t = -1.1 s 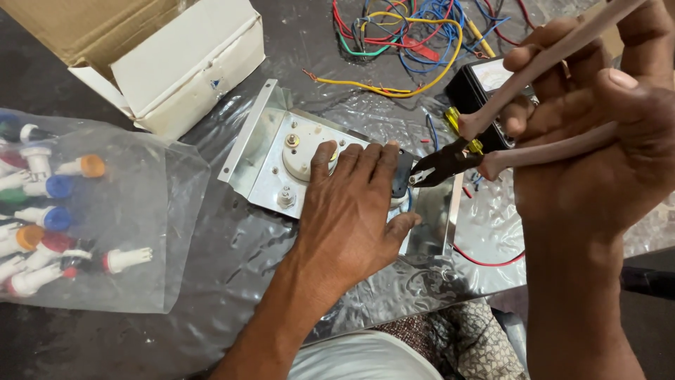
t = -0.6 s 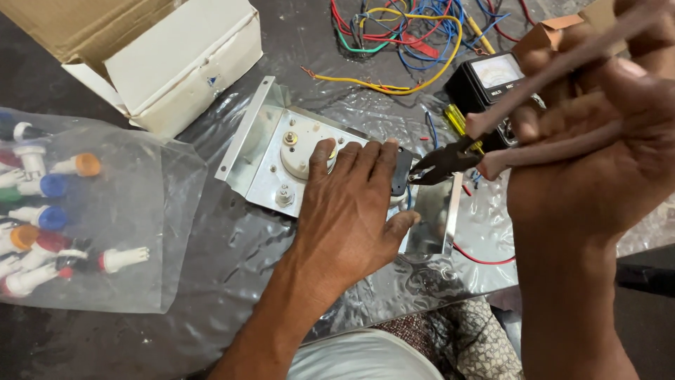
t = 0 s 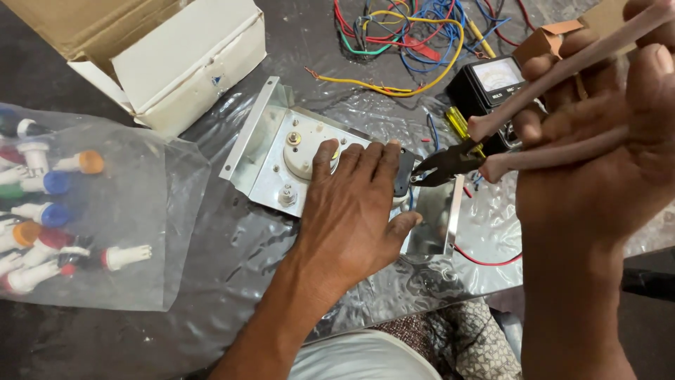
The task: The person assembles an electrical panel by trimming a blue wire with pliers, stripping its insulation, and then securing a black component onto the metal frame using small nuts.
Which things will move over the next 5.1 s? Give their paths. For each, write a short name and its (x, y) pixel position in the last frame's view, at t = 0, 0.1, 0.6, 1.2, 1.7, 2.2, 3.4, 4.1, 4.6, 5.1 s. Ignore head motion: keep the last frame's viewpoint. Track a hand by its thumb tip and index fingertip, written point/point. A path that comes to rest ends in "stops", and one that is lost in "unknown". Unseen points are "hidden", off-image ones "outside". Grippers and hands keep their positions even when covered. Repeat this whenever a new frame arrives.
right hand: (643, 110)/(576, 102) (641, 98)/(577, 100) (653, 87)/(575, 82) (639, 107)/(576, 82) (618, 107)/(606, 21) (614, 94)/(597, 21) outside/(654, 86) (647, 69)/(577, 89) unknown

